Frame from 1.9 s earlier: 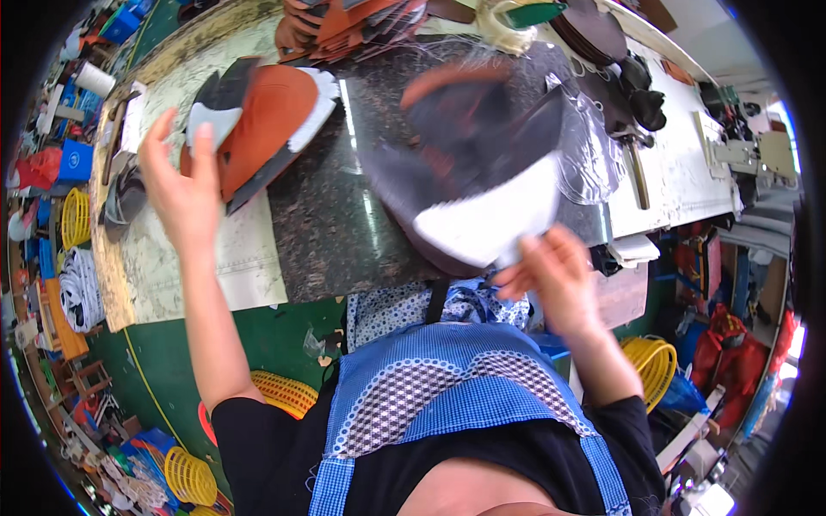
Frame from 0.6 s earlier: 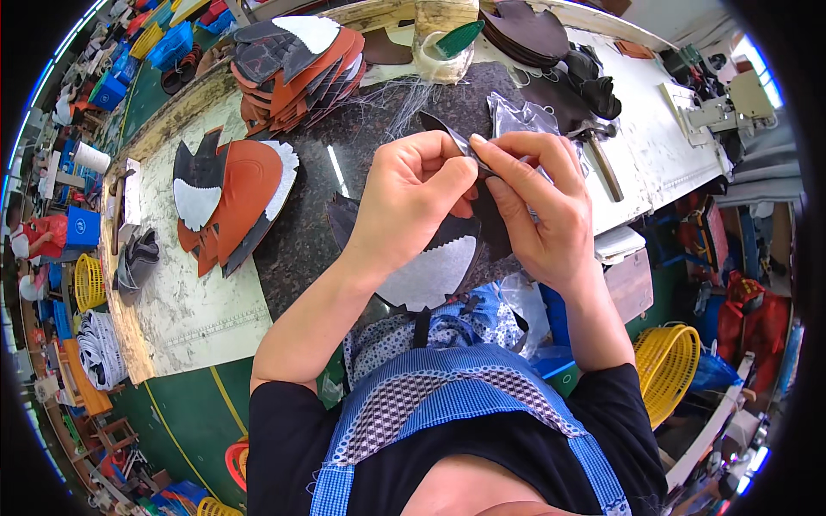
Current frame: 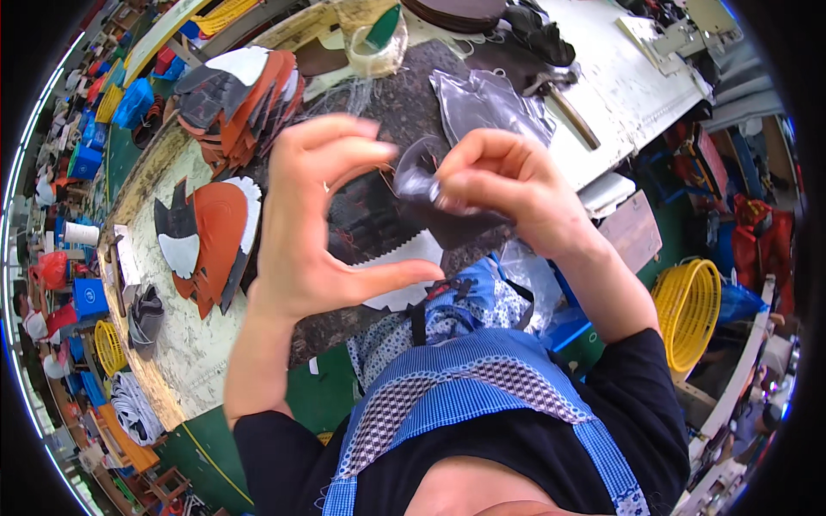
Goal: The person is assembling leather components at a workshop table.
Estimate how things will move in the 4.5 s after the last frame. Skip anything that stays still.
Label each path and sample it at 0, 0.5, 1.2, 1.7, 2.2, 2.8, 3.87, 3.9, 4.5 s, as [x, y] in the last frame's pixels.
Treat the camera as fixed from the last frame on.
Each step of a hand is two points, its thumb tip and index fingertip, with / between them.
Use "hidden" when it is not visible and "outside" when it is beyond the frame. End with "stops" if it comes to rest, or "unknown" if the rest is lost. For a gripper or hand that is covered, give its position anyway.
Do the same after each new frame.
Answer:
orange and black leather shoe upper with white toe patch: [178, 236] [178, 236] [178, 236] [178, 236] [178, 236] [178, 236] [148, 219] [139, 218] [373, 293]
dark brown lining piece: [445, 200] [536, 367] [471, 202] [399, 295] [382, 248] [403, 246] [375, 247] [375, 247] hidden
dark brown lining piece: [490, 106] [490, 106] [490, 106] [490, 106] [490, 106] [490, 106] [490, 106] [490, 106] [424, 139]
clear plastic backing film: [419, 178] [534, 279] hidden hidden hidden hidden hidden hidden hidden
left hand: [426, 236]/[395, 167] [480, 380]/[492, 384] [465, 188]/[453, 136] [367, 309]/[294, 254] [343, 275]/[332, 249] [371, 267]/[366, 241] [152, 252]/[143, 248] [141, 251]/[128, 246] [463, 266]/[451, 219]
right hand: [454, 174]/[443, 176] [556, 283]/[553, 273] [545, 59]/[468, 58] [469, 280]/[456, 257] [445, 233]/[436, 190] [448, 242]/[443, 200] [422, 246]/[419, 164] [437, 218]/[444, 148] [445, 156]/[442, 160]

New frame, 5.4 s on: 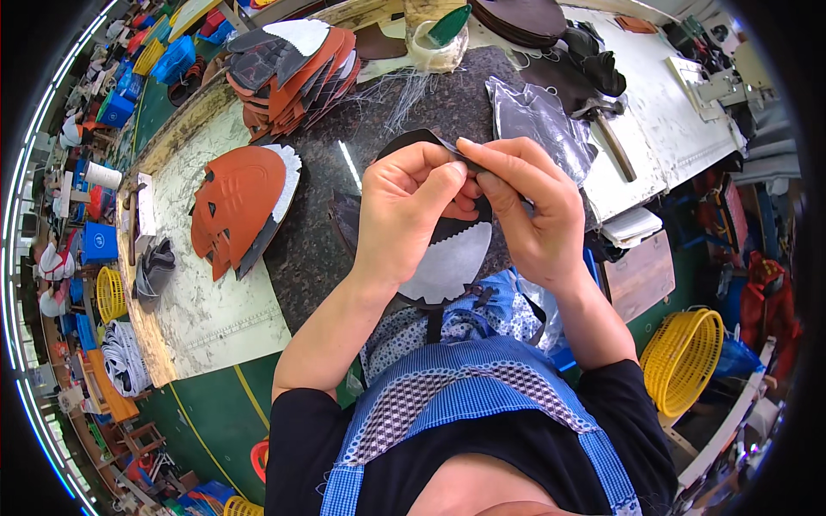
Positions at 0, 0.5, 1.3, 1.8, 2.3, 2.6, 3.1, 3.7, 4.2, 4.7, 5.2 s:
orange and black leather shoe upper with white toe patch: [237, 203] [237, 203] [237, 203] [237, 203] [237, 203] [237, 203] [237, 203] [237, 203] [224, 209] [351, 178] [438, 234]
dark brown lining piece: [445, 161] [518, 242] [492, 234] [509, 188] [429, 292] [414, 241] [410, 215] [392, 243] [392, 243] [392, 243] hidden
left hand: [456, 161]/[468, 171] [501, 274]/[511, 219] [476, 166]/[457, 167] [419, 115]/[451, 116] [394, 314]/[383, 274] [382, 258]/[376, 234] [447, 261]/[447, 216] [354, 227]/[343, 204] [277, 183]/[268, 192] [175, 233]/[168, 233] [432, 262]/[441, 229]
right hand: [488, 177]/[467, 147] [517, 236]/[510, 232] [532, 220]/[531, 193] [630, 149]/[549, 116] [497, 274]/[492, 231] [476, 231]/[474, 188] [467, 231]/[469, 188] [428, 255]/[425, 186] [442, 210]/[429, 158] [459, 175]/[460, 188] [540, 182]/[544, 179]

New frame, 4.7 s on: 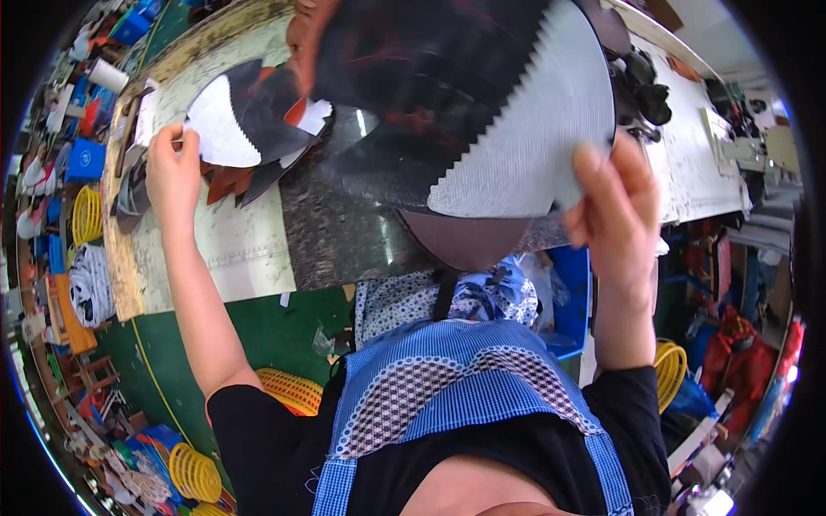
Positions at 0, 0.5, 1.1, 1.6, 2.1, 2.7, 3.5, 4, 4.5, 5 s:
orange and black leather shoe upper with white toe patch: [243, 119] [270, 110] stops
dark brown lining piece: [594, 141] [592, 143] [568, 122] [569, 134] [583, 315] [573, 194] [498, 217] [479, 200] [478, 177] [471, 195]
left hand: [189, 131]/[180, 131] [479, 228]/[503, 196] [602, 154]/[597, 152] [576, 146]/[580, 154] [554, 335]/[562, 344] [585, 128]/[574, 121] [442, 216]/[421, 168] [430, 209]/[427, 178] [491, 231]/[508, 185] [386, 227]/[386, 167]
right hand: [574, 149]/[561, 161] [592, 184]/[595, 182] [596, 160]/[590, 123] [604, 158]/[580, 134] [568, 270]/[559, 269] [620, 219]/[611, 179] [553, 250]/[557, 226] [539, 213]/[540, 176] [528, 217]/[538, 181] [498, 218]/[515, 157]

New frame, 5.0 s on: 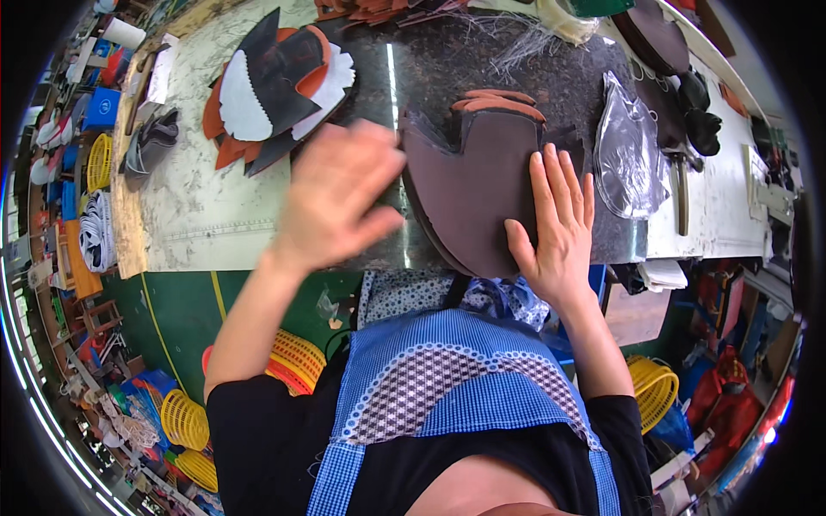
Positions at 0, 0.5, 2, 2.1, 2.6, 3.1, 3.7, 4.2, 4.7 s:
orange and black leather shoe upper with white toe patch: [268, 84] [279, 94] [542, 234] stops
dark brown lining piece: [630, 155] [630, 155] [582, 140] [594, 161] [620, 328] [614, 366] [602, 161] [487, 264] [493, 195]
left hand: [391, 217]/[395, 154] [270, 160]/[261, 148] [598, 148]/[601, 169] [608, 162]/[607, 174] [586, 314]/[617, 325] [610, 327]/[625, 326] [651, 111]/[640, 114] [426, 272]/[418, 211] [430, 188]/[434, 157]
right hand: [513, 219]/[540, 155] [611, 223]/[624, 192] [610, 189]/[618, 150] [623, 191]/[619, 154] [627, 283]/[608, 271] [658, 291]/[632, 251] [730, 179]/[676, 110] [547, 278]/[552, 249] [545, 232]/[570, 190]

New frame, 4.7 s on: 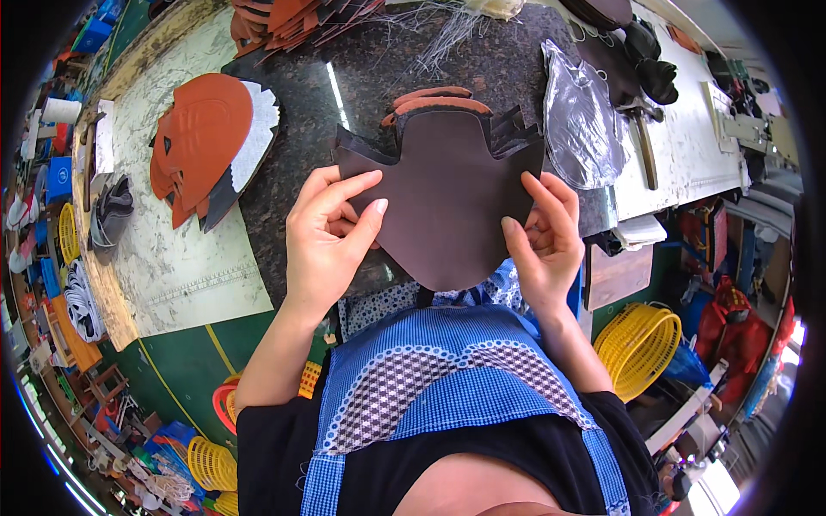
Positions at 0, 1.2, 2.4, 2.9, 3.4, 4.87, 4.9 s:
orange and black leather shoe upper with white toe patch: [203, 138] [190, 146] [447, 177] [432, 106] stops
dark brown lining piece: [445, 200] [416, 196] hidden hidden hidden hidden hidden
dark brown lining piece: [581, 120] [581, 120] [581, 120] [586, 124] [570, 110] [605, 356] [583, 328]
left hand: [381, 206]/[379, 174] [269, 91]/[227, 103] [455, 264]/[472, 225] [479, 256]/[491, 232] [587, 108]/[576, 125] [590, 355]/[615, 360] [608, 319]/[630, 322]
right hand: [508, 223]/[526, 177] [459, 229]/[463, 158] [471, 282]/[462, 292] [616, 132]/[611, 132] [563, 158]/[587, 91] [637, 292]/[606, 248] [692, 303]/[641, 222]

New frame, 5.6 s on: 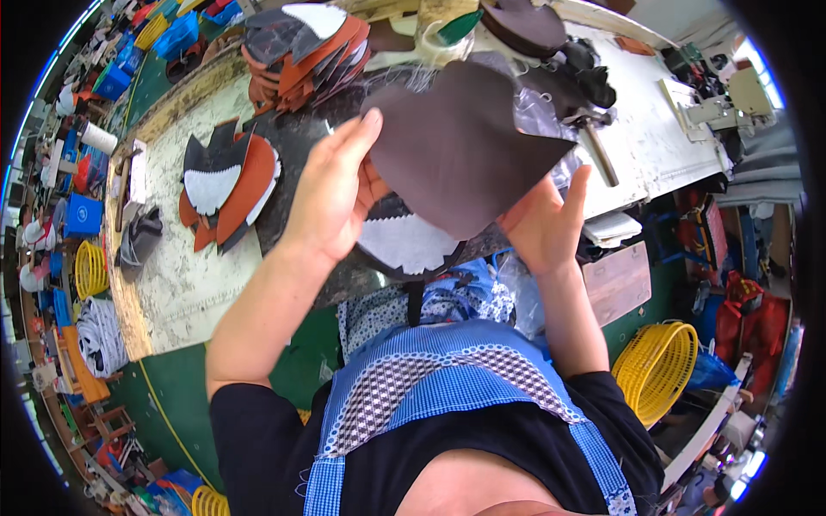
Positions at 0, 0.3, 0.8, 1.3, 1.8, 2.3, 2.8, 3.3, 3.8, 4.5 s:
orange and black leather shoe upper with white toe patch: [214, 170] [214, 170] [214, 170] [214, 170] [214, 170] [199, 149] [420, 209] stops
dark brown lining piece: [465, 148] [428, 259] [415, 218] [418, 215] [418, 215] [418, 215] hidden hidden hidden hidden
dark brown lining piece: [542, 119] [542, 119] [542, 119] [542, 119] [542, 119] [542, 119] [523, 139] [447, 130] [456, 148] [553, 349]
clear plastic backing film: hidden hidden hidden hidden hidden hidden hidden hidden [455, 116] [529, 284]
left hand: [375, 116]/[404, 117] [376, 280]/[329, 219] [355, 226]/[353, 203] [435, 247]/[426, 182] [293, 218]/[258, 171] [185, 173]/[174, 160] [426, 261]/[415, 217] [449, 112]/[458, 120] [464, 145]/[471, 145] [525, 403]/[505, 403]
right hand: [572, 161]/[514, 135] [481, 263]/[475, 238] [463, 224]/[465, 186] [472, 210]/[476, 174] [414, 216]/[416, 153] [553, 152]/[558, 127] [540, 141]/[540, 145] [467, 137]/[453, 104] [483, 125]/[466, 118] [529, 304]/[531, 300]

